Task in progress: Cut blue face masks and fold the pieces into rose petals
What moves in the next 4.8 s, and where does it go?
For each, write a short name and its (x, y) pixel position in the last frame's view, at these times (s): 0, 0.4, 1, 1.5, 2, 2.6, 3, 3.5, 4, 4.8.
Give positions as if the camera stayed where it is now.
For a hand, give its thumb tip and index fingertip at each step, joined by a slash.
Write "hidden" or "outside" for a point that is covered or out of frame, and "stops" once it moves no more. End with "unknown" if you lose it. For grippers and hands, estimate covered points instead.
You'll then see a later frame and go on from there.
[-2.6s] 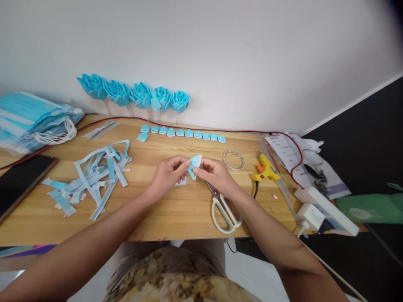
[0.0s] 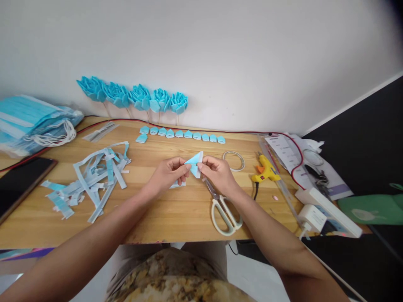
left hand: (194, 166)/(187, 174) (194, 168)/(188, 173) (190, 161)/(187, 170) (190, 164)/(186, 171) (189, 161)/(186, 171) (193, 167)/(187, 173) (190, 163)/(186, 170) (192, 163)/(187, 173) (193, 166)/(187, 175) (195, 175)/(188, 182)
right hand: (197, 164)/(201, 172) (195, 167)/(200, 174) (197, 166)/(203, 173) (194, 169)/(200, 175) (195, 168)/(202, 175) (197, 166)/(198, 170) (199, 169)/(190, 165) (195, 168)/(196, 168) (196, 168)/(195, 154) (193, 172)/(192, 169)

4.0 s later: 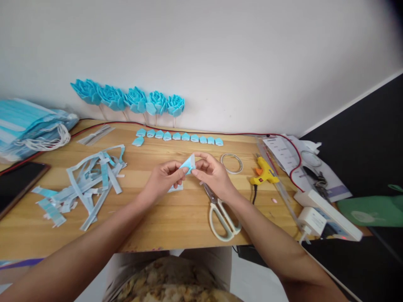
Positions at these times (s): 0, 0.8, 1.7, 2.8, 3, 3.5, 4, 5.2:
folded blue mask piece (petal): (189, 164) (191, 174) (188, 175) (188, 173) stops
left hand: (189, 170)/(184, 178) (192, 178)/(185, 186) (195, 177)/(187, 182) (191, 174)/(184, 182) stops
right hand: (192, 172)/(192, 157) (189, 176)/(189, 172) (196, 172)/(185, 171) (194, 170)/(193, 175) (195, 169)/(193, 175) stops

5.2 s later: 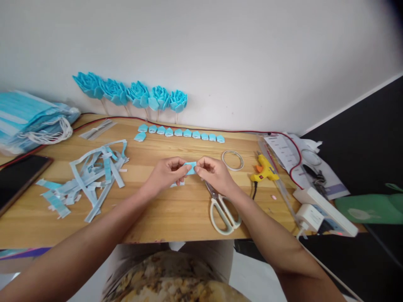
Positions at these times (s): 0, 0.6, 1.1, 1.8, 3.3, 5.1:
folded blue mask piece (petal): (191, 168) (187, 162) (191, 170) (209, 221) (212, 226) (206, 216)
left hand: (193, 169)/(188, 172) (189, 163)/(184, 169) (194, 171)/(190, 176) (208, 223)/(217, 231) (209, 226)/(220, 229) (208, 216)/(211, 222)
right hand: (195, 169)/(198, 172) (214, 156)/(215, 167) (207, 173)/(207, 175) (207, 170)/(209, 177) (232, 199)/(225, 193) (252, 174)/(247, 168)

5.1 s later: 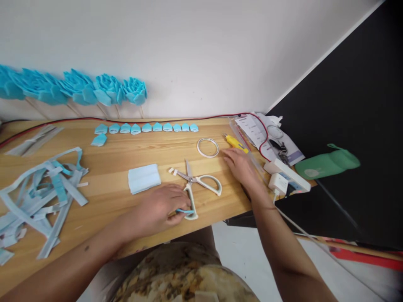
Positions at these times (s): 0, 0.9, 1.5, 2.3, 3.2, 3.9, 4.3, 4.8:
folded blue mask piece (petal): (185, 211) (185, 214) (184, 209) (165, 174) (163, 174) (160, 171) (159, 169) (164, 173)
small white tape piece: (171, 170) (171, 167) (172, 166) (166, 166) (160, 169) (157, 168) (156, 168) hidden
left hand: (187, 211)/(191, 216) (184, 213)/(186, 219) (183, 210)/(183, 215) (170, 174)/(164, 179) (167, 170)/(162, 179) (162, 169)/(163, 174) (160, 165)/(159, 173) (164, 167)/(162, 176)
right hand: (227, 158)/(222, 153) (175, 169)/(174, 173) (177, 162)/(177, 165) (178, 166)/(169, 165) (173, 171)/(164, 170) (171, 173)/(162, 172) (173, 171)/(163, 168) (169, 172)/(162, 158)

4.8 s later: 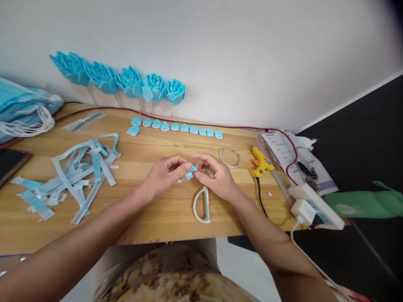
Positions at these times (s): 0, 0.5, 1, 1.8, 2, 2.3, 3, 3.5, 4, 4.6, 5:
folded blue mask piece (petal): (190, 172) (191, 168) (186, 159) (187, 160) (187, 160) (188, 163) (191, 168) (191, 167) (189, 166) (192, 166) (193, 166)
left hand: (194, 166)/(188, 174) (193, 173)/(188, 178) (187, 162)/(182, 169) (187, 162)/(182, 170) (188, 163)/(184, 170) (190, 165)/(185, 173) (194, 170)/(187, 180) (194, 170)/(188, 177) (192, 166)/(190, 175) (193, 168)/(187, 176) (192, 170)/(187, 176)
right hand: (195, 173)/(190, 157) (196, 170)/(193, 154) (204, 165)/(201, 162) (199, 171)/(196, 173) (198, 170)/(197, 172) (199, 163)/(199, 167) (202, 167)/(197, 167) (200, 169)/(192, 168) (199, 174)/(190, 169) (195, 170)/(191, 153) (196, 169)/(192, 154)

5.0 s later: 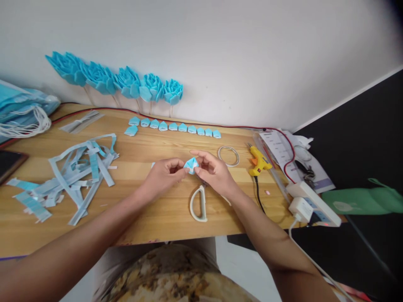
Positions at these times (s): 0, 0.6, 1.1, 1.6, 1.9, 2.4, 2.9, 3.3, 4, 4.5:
left hand: (190, 170)/(185, 176) (192, 175)/(184, 181) (189, 165)/(181, 174) (189, 166)/(184, 172) (192, 171)/(187, 176) (191, 169)/(181, 176) (190, 166)/(182, 170) (189, 163)/(182, 170) (186, 166)/(187, 168) (186, 168)/(188, 169)
right hand: (194, 168)/(190, 153) (191, 172)/(188, 155) (194, 165)/(192, 165) (195, 165)/(193, 169) (193, 165)/(195, 169) (200, 157)/(198, 171) (194, 167)/(198, 174) (193, 167)/(198, 174) (192, 166)/(193, 172) (193, 169)/(191, 173)

